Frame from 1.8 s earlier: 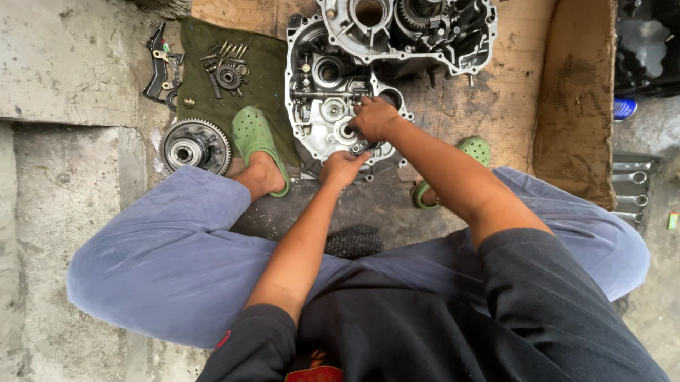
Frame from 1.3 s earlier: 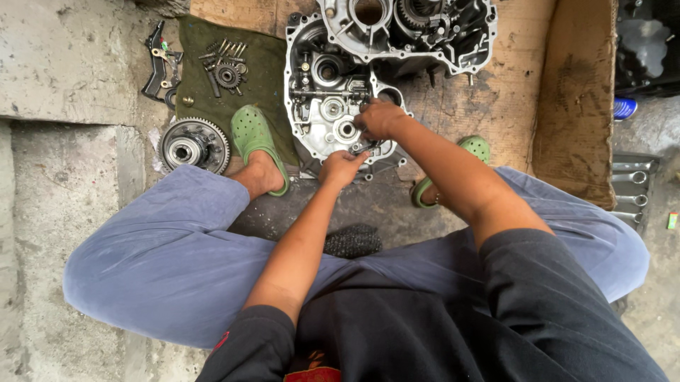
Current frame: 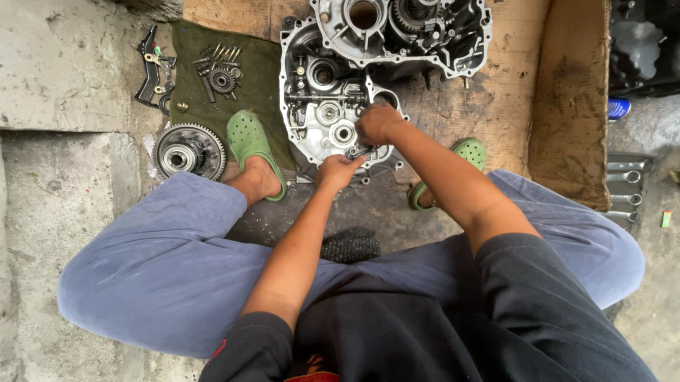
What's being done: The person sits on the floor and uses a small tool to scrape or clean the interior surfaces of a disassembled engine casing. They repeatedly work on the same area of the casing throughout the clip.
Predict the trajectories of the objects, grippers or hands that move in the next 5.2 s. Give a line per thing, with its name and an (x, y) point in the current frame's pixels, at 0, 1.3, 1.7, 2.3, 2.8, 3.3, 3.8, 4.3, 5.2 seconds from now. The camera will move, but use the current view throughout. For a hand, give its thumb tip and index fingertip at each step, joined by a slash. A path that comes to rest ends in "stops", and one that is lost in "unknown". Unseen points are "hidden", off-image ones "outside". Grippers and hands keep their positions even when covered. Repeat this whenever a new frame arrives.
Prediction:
small metal scraping tool: (359, 141) (353, 144) (366, 136) (357, 142) (362, 135) (359, 138) (363, 135) (360, 139) (370, 131)

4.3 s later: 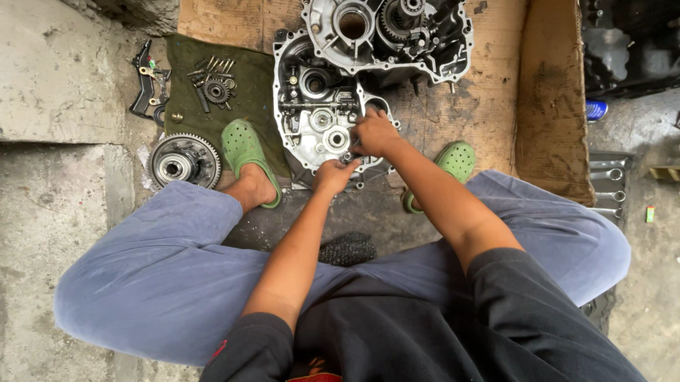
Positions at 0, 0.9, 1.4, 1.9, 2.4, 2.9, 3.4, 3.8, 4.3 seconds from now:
right hand: (354, 153)/(355, 140) (353, 148)/(361, 137) (350, 149)/(343, 138) (348, 154)/(338, 140) (354, 150)/(361, 138) (354, 153)/(349, 140) (351, 155)/(347, 138) (351, 151)/(358, 137) (346, 149)/(341, 138)

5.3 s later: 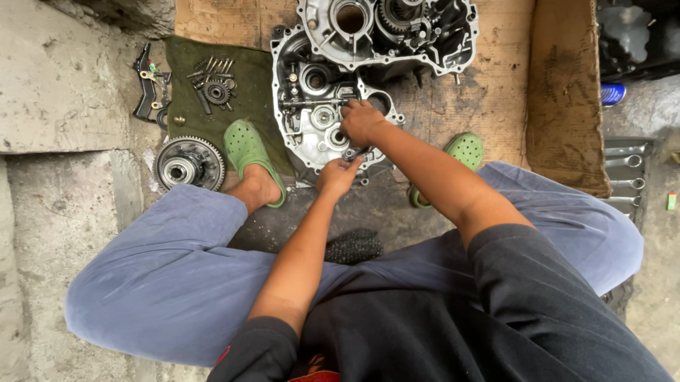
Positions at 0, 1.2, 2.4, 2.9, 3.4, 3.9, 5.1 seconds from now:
left hand: (364, 159)/(349, 171) (357, 164)/(345, 158) (361, 168)/(342, 186) stops
right hand: (355, 143)/(350, 136) (352, 144)/(360, 129) (351, 144)/(347, 139) (358, 155)/(367, 140) (359, 152)/(357, 135) (359, 155)/(365, 138) (357, 155)/(356, 140)

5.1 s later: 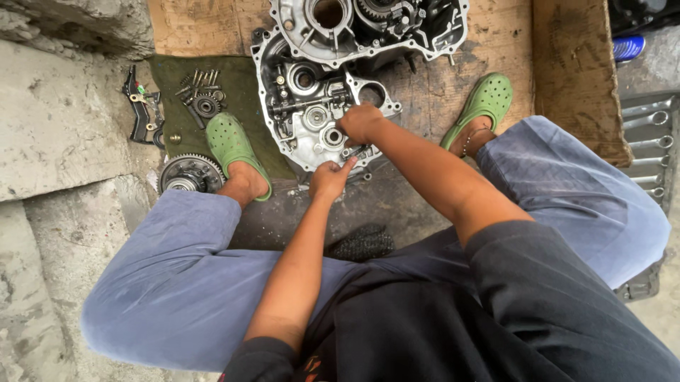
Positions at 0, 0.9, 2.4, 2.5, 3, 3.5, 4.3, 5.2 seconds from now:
small metal scraping tool: (348, 143) (346, 150) (345, 144) (345, 145) (361, 138) (353, 140) (358, 132) (359, 133)
right hand: (349, 149)/(347, 133) (347, 140)/(344, 137) (351, 143)/(345, 135) (347, 140)/(342, 133) (357, 147)/(362, 134) (353, 145)/(349, 131) (357, 143)/(356, 128) (352, 141)/(357, 128)

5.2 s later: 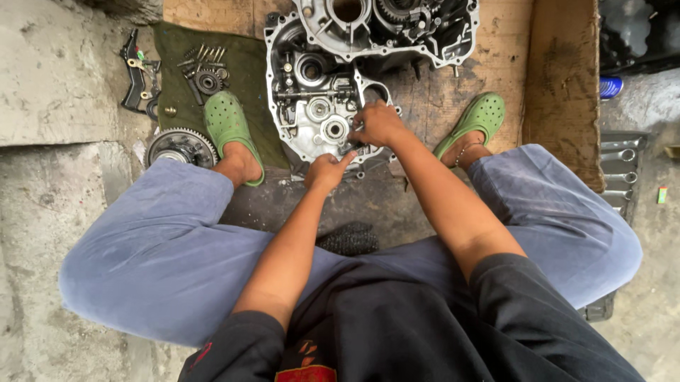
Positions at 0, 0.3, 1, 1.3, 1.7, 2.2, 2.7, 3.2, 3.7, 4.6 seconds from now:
small metal scraping tool: (358, 129) (355, 133) (348, 138) (352, 135) (363, 122) (348, 137) (351, 137) (352, 131) (346, 141) (354, 131)
right hand: (350, 136)/(356, 124) (353, 139)/(355, 127) (350, 139)/(348, 126) (351, 143)/(356, 129) (356, 132)/(361, 122) (348, 138)/(343, 127) (350, 139)/(343, 130) (354, 139)/(346, 125) (346, 134)/(338, 129) (351, 142)/(358, 128)

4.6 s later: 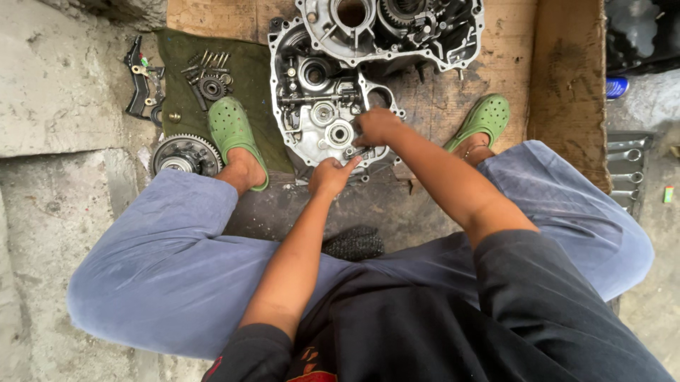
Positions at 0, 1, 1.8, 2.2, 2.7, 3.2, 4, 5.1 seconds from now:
small metal scraping tool: (358, 136) (351, 140) (366, 135) (357, 136) (367, 140) (361, 134) (366, 129) (387, 115)
right hand: (355, 147)/(362, 132) (356, 145)/(345, 125) (357, 144)/(369, 128) (354, 147)/(351, 124) (358, 150)/(371, 136) (358, 146)/(358, 126) (354, 137)/(368, 125) (376, 133)/(381, 113)

